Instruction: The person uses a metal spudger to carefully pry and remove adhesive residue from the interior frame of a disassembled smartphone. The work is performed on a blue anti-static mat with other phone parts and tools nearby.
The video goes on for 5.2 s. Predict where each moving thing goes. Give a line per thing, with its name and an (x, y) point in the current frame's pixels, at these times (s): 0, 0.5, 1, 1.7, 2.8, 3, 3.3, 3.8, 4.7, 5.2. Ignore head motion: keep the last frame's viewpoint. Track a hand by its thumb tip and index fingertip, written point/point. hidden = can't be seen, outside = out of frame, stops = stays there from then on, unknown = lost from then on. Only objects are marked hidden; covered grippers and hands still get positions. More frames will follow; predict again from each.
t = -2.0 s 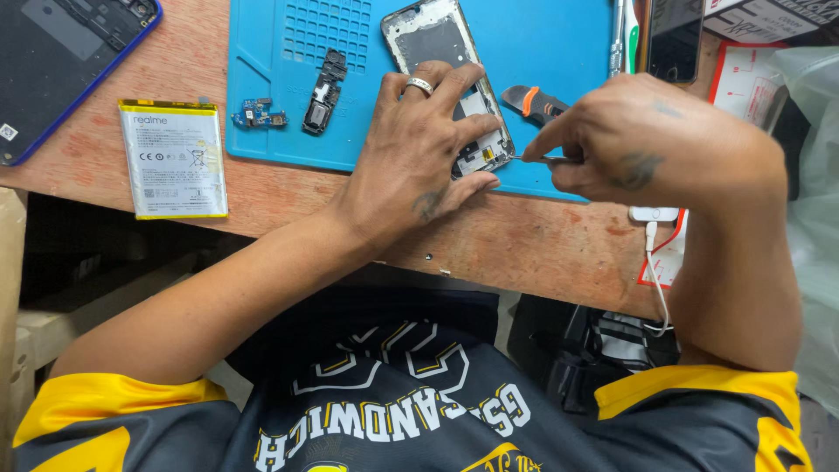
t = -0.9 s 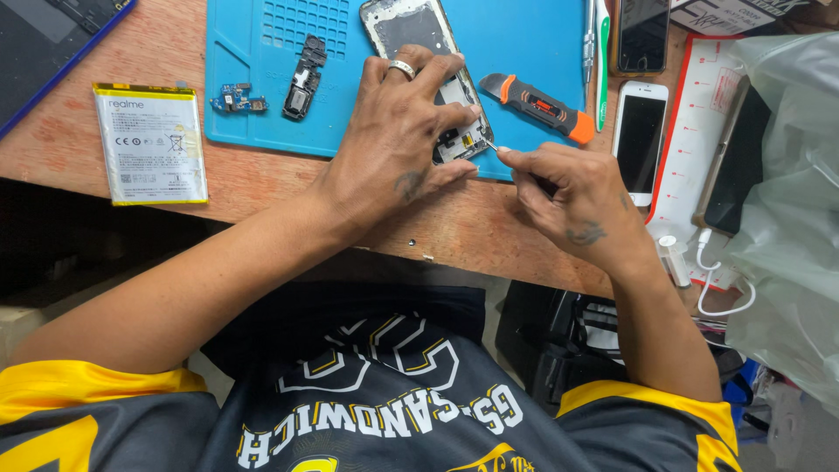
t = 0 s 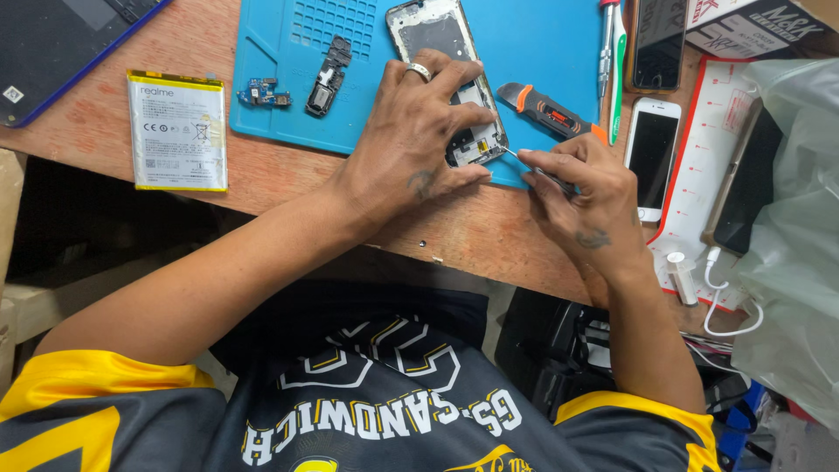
thin metal spudger (tweezers): (547, 174) (550, 177) (562, 169) (547, 166) (552, 173) (553, 171) (554, 167) (557, 163) (591, 164) (592, 163)
left hand: (483, 185)/(486, 122) (483, 186)/(486, 123) (483, 188)/(484, 126) (486, 188)/(486, 125) (488, 187)/(488, 126) (488, 184)/(490, 129) (489, 182)/(489, 129) (487, 190)/(492, 130) (488, 198)/(446, 206) (458, 174)/(441, 174)
right hand: (528, 176)/(524, 149) (525, 168)/(520, 148) (538, 164)/(539, 142) (541, 183)/(524, 153) (525, 169)/(531, 155) (524, 169)/(530, 158) (525, 169)/(530, 157) (531, 163)/(533, 140) (583, 167)/(582, 129) (575, 179)/(571, 122)

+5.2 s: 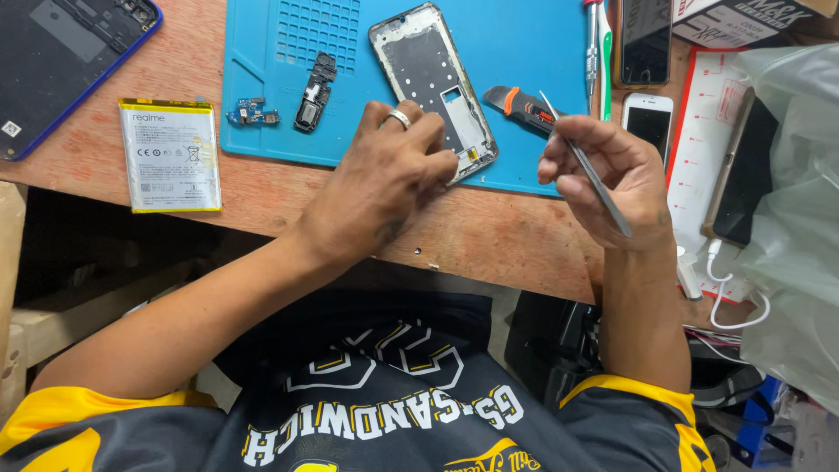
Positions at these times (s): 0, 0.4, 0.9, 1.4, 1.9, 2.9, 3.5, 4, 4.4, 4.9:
disassembled smartphone frame: (431, 94) (409, 138) (419, 142) (416, 141) (413, 144) (416, 140) stops
thin metal spudger (tweezers): (586, 165) (564, 181) (532, 202) (522, 201) (546, 188) (522, 199) (551, 173) (565, 159) (545, 196) (521, 198)
left hand: (453, 181)/(435, 182) (465, 203)/(472, 201) (477, 207)/(484, 164) (468, 208)/(480, 173) (464, 205)/(478, 175) (467, 208)/(481, 176) (466, 206)/(478, 176) (469, 210)/(475, 178) (465, 206)/(474, 176) (463, 203)/(474, 173)
right hand: (569, 182)/(563, 125) (551, 165)/(531, 147) (518, 189)/(526, 186) (506, 184)/(518, 182) (527, 174)/(531, 168) (503, 184)/(516, 180) (535, 168)/(537, 166) (565, 158)/(564, 151) (530, 185)/(541, 178) (505, 181)/(514, 182)

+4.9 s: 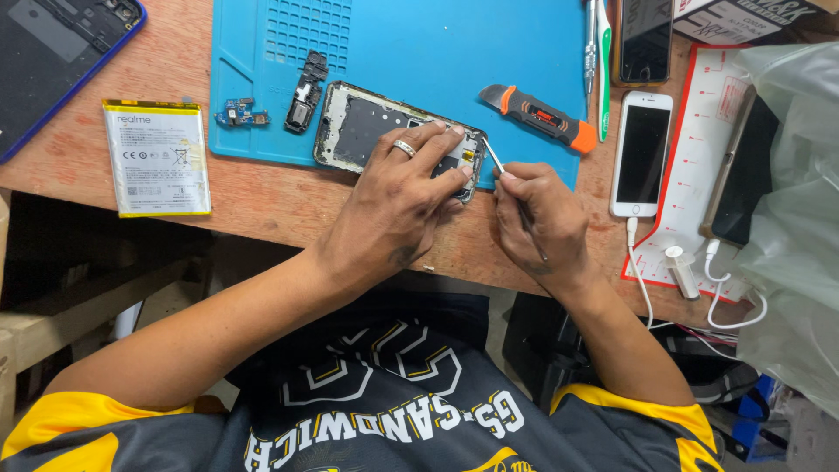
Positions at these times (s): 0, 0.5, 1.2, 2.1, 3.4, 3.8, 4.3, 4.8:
thin metal spudger (tweezers): (515, 199) (511, 200) (536, 182) (550, 151) (538, 176) (537, 156) (563, 155) (551, 161)
left hand: (455, 206)/(466, 175) (457, 209)/(467, 175) (463, 206)/(469, 174) (465, 198)/(468, 177) (462, 148)/(469, 116) (465, 149)/(468, 116) (482, 143)/(471, 134) (468, 122)/(464, 121)
right hand: (499, 182)/(508, 183) (499, 181)/(506, 181) (517, 177)/(524, 173) (536, 143)/(536, 138) (517, 166)/(523, 162) (515, 151)/(514, 147) (555, 141)/(553, 138) (525, 161)/(527, 138)

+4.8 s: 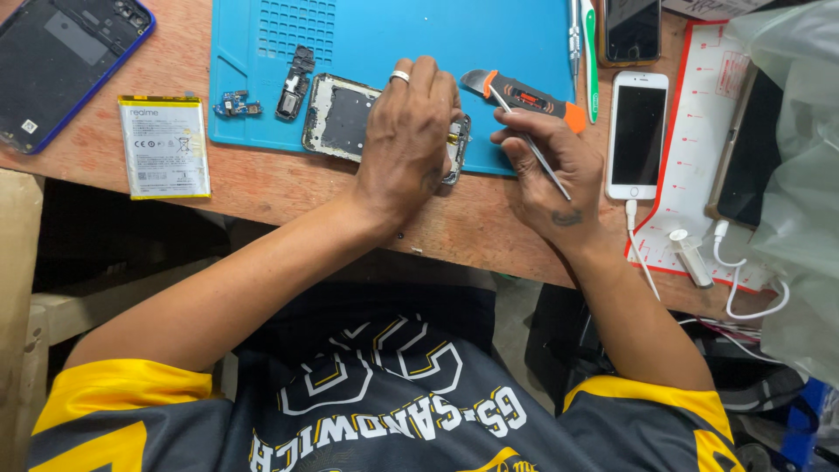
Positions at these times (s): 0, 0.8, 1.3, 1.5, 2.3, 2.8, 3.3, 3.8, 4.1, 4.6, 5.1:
disassembled smartphone frame: (385, 130) (391, 125) (402, 84) (400, 65) (419, 119) (416, 108) (393, 108) (420, 90) (425, 93) (426, 72) (429, 71)
thin metal spudger (tweezers): (530, 142) (545, 138) (514, 141) (512, 159) (631, 323) (585, 281) (514, 199) (485, 194) (505, 198) (510, 194) (504, 158)
left hand: (449, 108)/(444, 107) (446, 192)/(452, 103) (457, 152)/(445, 57) (464, 135)/(440, 42) (447, 170)/(462, 144) (463, 191)/(468, 166) (406, 197)/(414, 177) (431, 163)/(381, 99) (428, 138)/(409, 109) (427, 105)/(406, 88) (426, 107)/(406, 85)
right hand: (504, 142)/(505, 120) (514, 133)/(512, 117) (480, 138)/(488, 127) (481, 147)/(481, 147) (606, 300)/(620, 298) (582, 277)/(578, 242) (491, 207)/(494, 177) (462, 195)/(455, 169) (498, 212)/(490, 179) (508, 196)/(505, 171) (499, 178)/(474, 136)

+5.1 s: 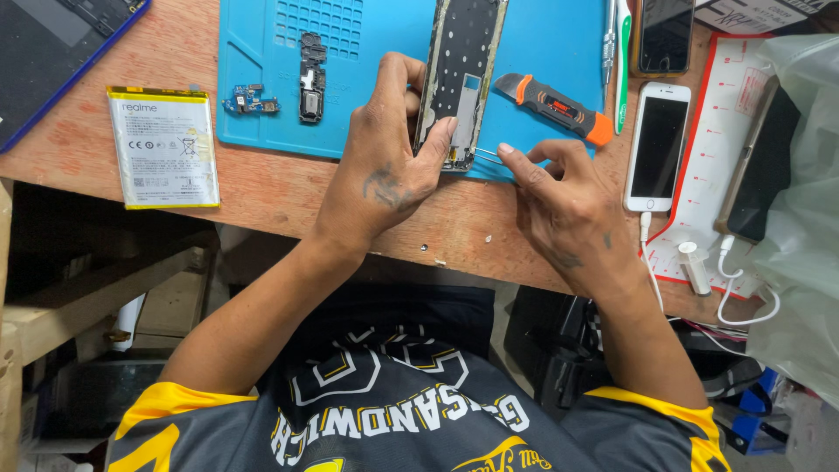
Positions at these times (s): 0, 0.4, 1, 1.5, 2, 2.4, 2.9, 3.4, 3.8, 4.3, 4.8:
disassembled smartphone frame: (460, 76) (458, 74) (452, 70) (448, 67) (450, 64) (450, 65) (443, 63) (449, 64) (445, 65) (443, 66) (450, 66)
thin metal spudger (tweezers): (528, 170) (527, 161) (526, 150) (531, 150) (534, 166) (534, 177) (534, 165) (537, 158) (536, 165) (531, 169) (540, 165)
right hand: (520, 189)/(500, 147) (532, 182)/(505, 153) (511, 152)/(501, 142) (508, 161)/(509, 148) (502, 158)/(505, 147) (498, 170)/(508, 160) (502, 155)/(509, 137) (507, 153)/(510, 143) (500, 156)/(508, 146) (492, 167)/(506, 147) (508, 150)/(500, 147)

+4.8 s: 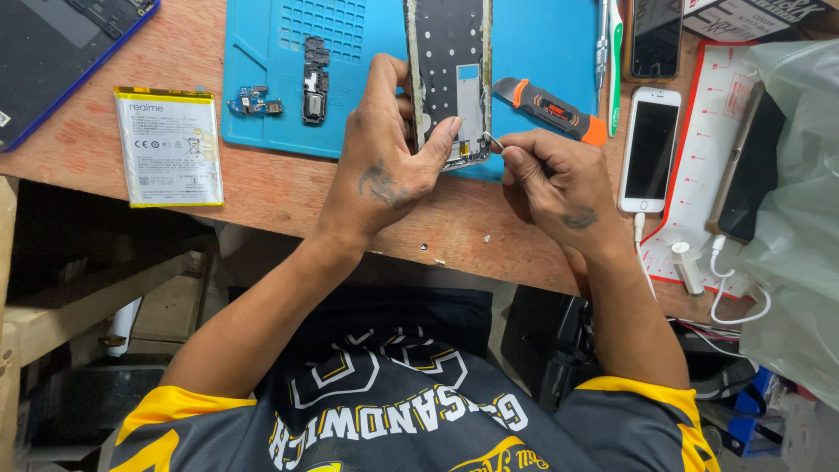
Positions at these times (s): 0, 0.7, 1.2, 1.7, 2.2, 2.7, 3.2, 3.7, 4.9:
disassembled smartphone frame: (450, 71) (444, 71) (456, 77) (465, 80) (472, 85) (475, 88) (473, 87) (455, 71) (460, 75)
thin metal spudger (tweezers): (536, 168) (531, 165) (536, 161) (536, 172) (537, 176) (536, 179) (535, 185) (517, 186) (534, 157)
left hand: (458, 118)/(427, 92) (456, 117)/(425, 90) (458, 124)/(430, 97) (460, 125)/(434, 92) (464, 136)/(441, 99) (467, 135)/(442, 99) (466, 136)/(439, 105) (462, 117)/(430, 90) (457, 114)/(438, 84)
right hand: (505, 153)/(497, 150) (495, 157)/(507, 140) (500, 157)/(506, 148) (497, 174)/(503, 164) (489, 178)/(511, 174) (486, 183)/(508, 174) (482, 187)/(506, 184) (472, 193)/(483, 174) (500, 149)/(513, 149)

